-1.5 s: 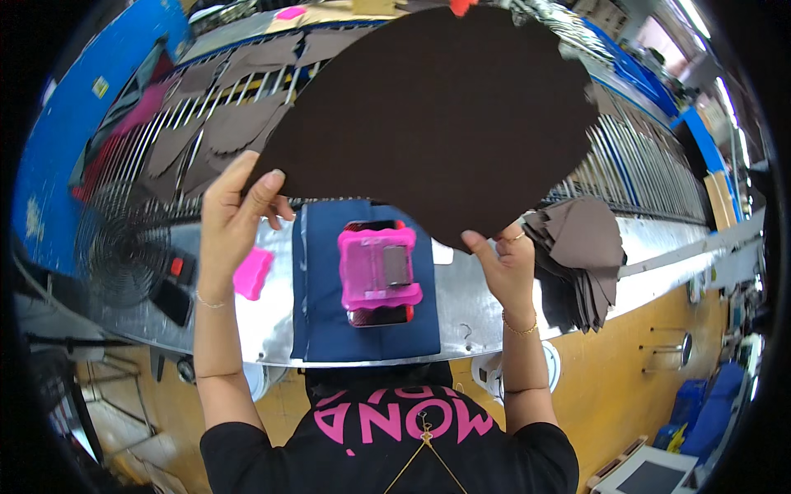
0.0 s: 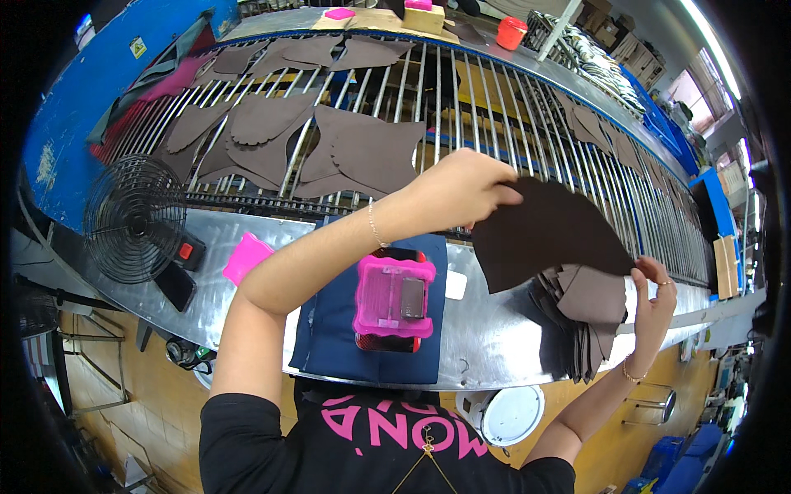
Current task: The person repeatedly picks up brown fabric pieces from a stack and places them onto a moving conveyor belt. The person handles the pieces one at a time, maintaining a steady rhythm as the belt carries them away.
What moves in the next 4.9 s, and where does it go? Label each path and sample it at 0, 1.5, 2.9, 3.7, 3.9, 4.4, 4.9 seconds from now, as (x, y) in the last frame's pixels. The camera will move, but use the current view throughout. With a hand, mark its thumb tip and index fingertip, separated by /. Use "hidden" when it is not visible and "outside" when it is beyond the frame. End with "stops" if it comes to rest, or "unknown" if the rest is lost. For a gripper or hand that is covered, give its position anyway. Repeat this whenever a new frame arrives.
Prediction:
brown scalloped fabric piece: (544, 232) (536, 188) (514, 176) (465, 182) stops
brown scalloped fabric piece: hidden hidden (613, 295) (600, 287) (601, 294) (627, 261) (418, 168)
left hand: (516, 203)/(495, 198) (419, 220)/(425, 207) (426, 379)/(470, 361) (470, 416)/(506, 404) (441, 395)/(478, 387) (434, 274)/(445, 227) (276, 204)/(285, 195)
right hand: (639, 271)/(646, 259) (563, 275)/(575, 271) (561, 221)/(563, 213) (603, 323)/(611, 332) (601, 332)/(609, 343) (626, 318)/(630, 300) (453, 279)/(459, 264)

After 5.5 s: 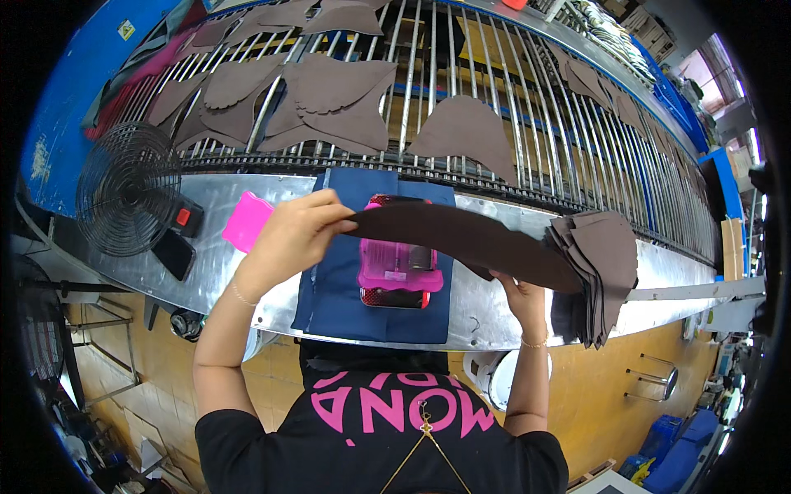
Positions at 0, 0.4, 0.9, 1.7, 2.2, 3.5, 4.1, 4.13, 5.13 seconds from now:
brown scalloped fabric piece: (467, 240) (572, 276) (460, 104) (427, 117) stops
brown scalloped fabric piece: hidden hidden (608, 249) (606, 253) (607, 254) (447, 237) (564, 221) (556, 214) (422, 100)
left hand: (342, 225)/(345, 219) (467, 240)/(472, 227) (287, 178)/(271, 143) (320, 180)/(310, 143) (325, 206)/(312, 162) (343, 221)/(343, 211) (548, 146)/(553, 149) (552, 134)/(557, 136) (302, 183)/(285, 137)
right hand: (494, 274)/(495, 267) (612, 301)/(611, 299) (498, 135)/(499, 127) (608, 294)/(618, 304) (611, 298)/(631, 296) (492, 270)/(492, 262) (604, 278)/(609, 264) (593, 260)/(597, 252) (594, 240)/(600, 243)

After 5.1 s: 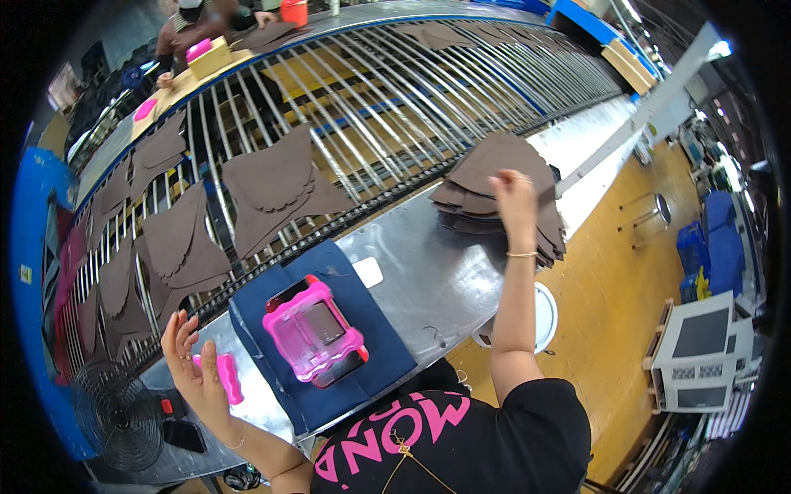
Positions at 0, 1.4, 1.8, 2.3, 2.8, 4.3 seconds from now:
brown scalloped fabric piece: (501, 167) (205, 255) (331, 279) (467, 186) (290, 151) hidden
brown scalloped fabric piece: hidden (493, 199) (493, 199) (502, 184) (507, 175) (228, 227)
left hand: (207, 340)/(173, 314) (161, 376)/(159, 368) (238, 344)/(234, 339) (389, 266)/(374, 234) (268, 184)/(257, 170) (154, 342)/(149, 331)
right hand: (487, 180)/(496, 177) (315, 309)/(315, 299) (394, 287)/(391, 284) (541, 220)/(539, 212) (541, 197)/(555, 188) (324, 301)/(323, 285)

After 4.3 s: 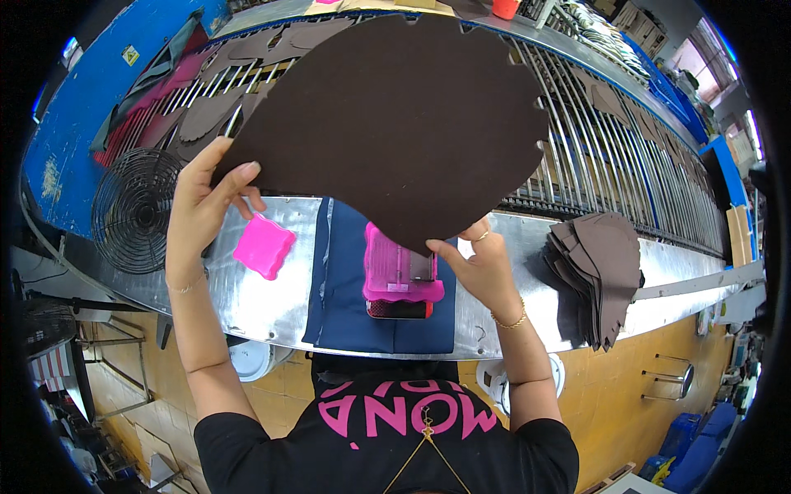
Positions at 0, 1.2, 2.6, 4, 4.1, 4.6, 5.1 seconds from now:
brown scalloped fabric piece: (395, 126) (572, 194) (322, 81) stops
brown scalloped fabric piece: (612, 253) hidden (607, 255) (405, 228) (446, 230) (602, 242) (507, 140)
left hand: (256, 166)/(256, 154) (522, 167)/(527, 133) (304, 120)/(307, 133) (291, 235)/(290, 233) (330, 237)/(328, 233) (464, 219)/(470, 193) (314, 203)/(315, 174)
right hand: (434, 243)/(443, 228) (650, 228)/(650, 216) (613, 292)/(630, 302) (464, 263)/(464, 250) (486, 276)/(487, 266) (595, 298)/(605, 284) (500, 162)/(503, 168)

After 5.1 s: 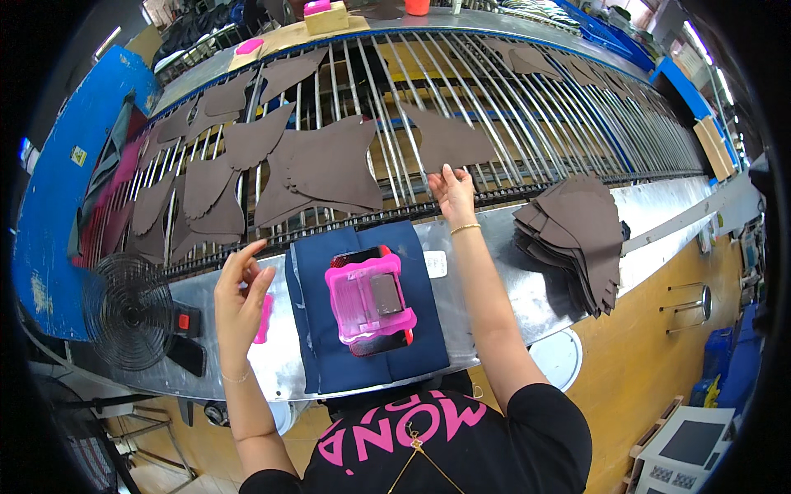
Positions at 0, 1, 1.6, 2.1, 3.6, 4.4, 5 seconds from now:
brown scalloped fabric piece: (447, 140) (399, 181) stops
brown scalloped fabric piece: (585, 220) (582, 203) (301, 268) (424, 262) (417, 139) stops
brown scalloped fabric piece: hidden hidden (583, 218) (583, 218) (583, 218) (575, 198) (307, 192)
left hand: (272, 269)/(264, 243) (321, 267)/(302, 221) (204, 285)/(204, 278) (313, 293)/(309, 285) (287, 201)/(249, 155) (311, 255)/(273, 210) (197, 286)/(197, 276)
right hand: (447, 164)/(452, 168) (601, 244)/(613, 222) (398, 270)/(386, 259) (475, 281)/(473, 275) (498, 154)/(510, 156) (615, 234)/(617, 215) (388, 276)/(392, 265)

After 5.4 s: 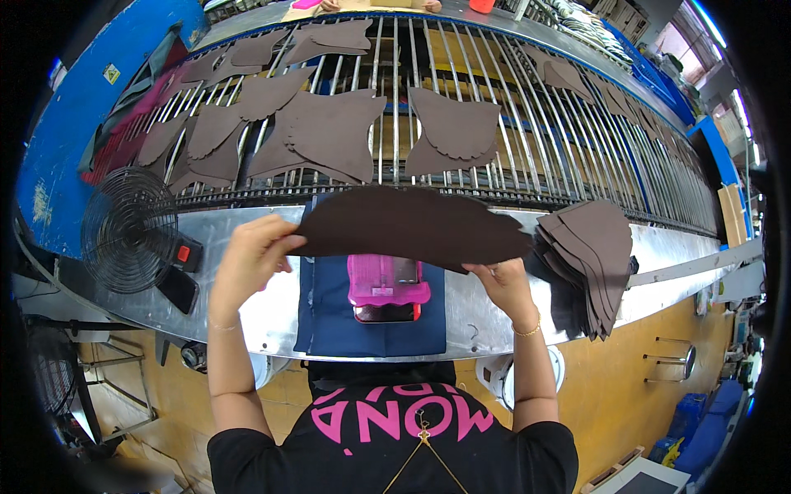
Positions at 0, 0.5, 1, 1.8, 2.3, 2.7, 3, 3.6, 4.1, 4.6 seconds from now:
brown scalloped fabric piece: (414, 225) (559, 171) (460, 138) stops
brown scalloped fabric piece: (599, 240) (599, 240) (599, 240) (605, 241) (447, 97) (315, 155) (415, 228) (552, 208) (433, 73) (363, 82)
left hand: (297, 240)/(295, 236) (437, 235)/(441, 200) (290, 231)/(275, 213) (313, 223)/(312, 204) (317, 174)/(311, 147) (212, 228)/(212, 225) (308, 243)/(304, 237) (497, 169)/(495, 162) (416, 52)/(441, 10) (244, 168)/(187, 146)
right hand: (469, 267)/(466, 261) (594, 229)/(594, 218) (508, 164)/(521, 150) (616, 281)/(627, 270) (542, 230)/(538, 195) (404, 252)/(410, 241) (472, 273)/(475, 274) (598, 295)/(620, 278) (426, 116)/(425, 118) (391, 88)/(396, 107)

